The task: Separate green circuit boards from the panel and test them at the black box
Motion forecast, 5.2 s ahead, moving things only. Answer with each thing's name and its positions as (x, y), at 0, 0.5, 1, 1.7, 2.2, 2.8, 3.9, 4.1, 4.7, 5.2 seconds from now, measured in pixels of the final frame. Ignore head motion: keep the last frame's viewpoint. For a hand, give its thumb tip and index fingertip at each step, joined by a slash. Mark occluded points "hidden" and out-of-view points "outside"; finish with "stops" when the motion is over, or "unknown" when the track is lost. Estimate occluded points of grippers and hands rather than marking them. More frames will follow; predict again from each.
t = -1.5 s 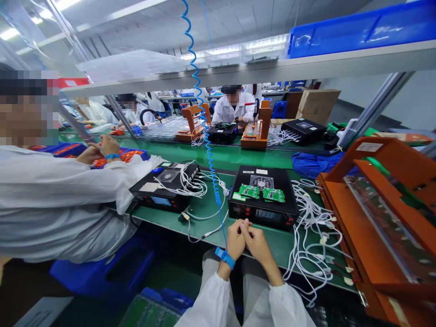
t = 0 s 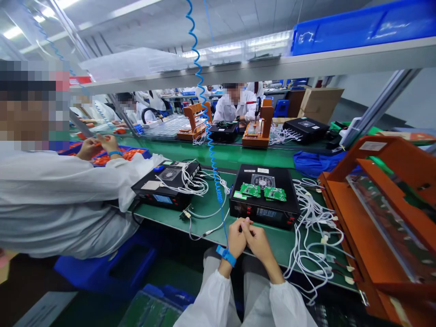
right hand: (242, 224)/(242, 238) (242, 224)/(242, 238) (242, 224)/(243, 239) (242, 224)/(242, 239) (243, 223)/(244, 240) (242, 224)/(244, 240) (241, 227)/(249, 240) (243, 227)/(248, 240) (244, 230)/(251, 240) (244, 230)/(251, 239)

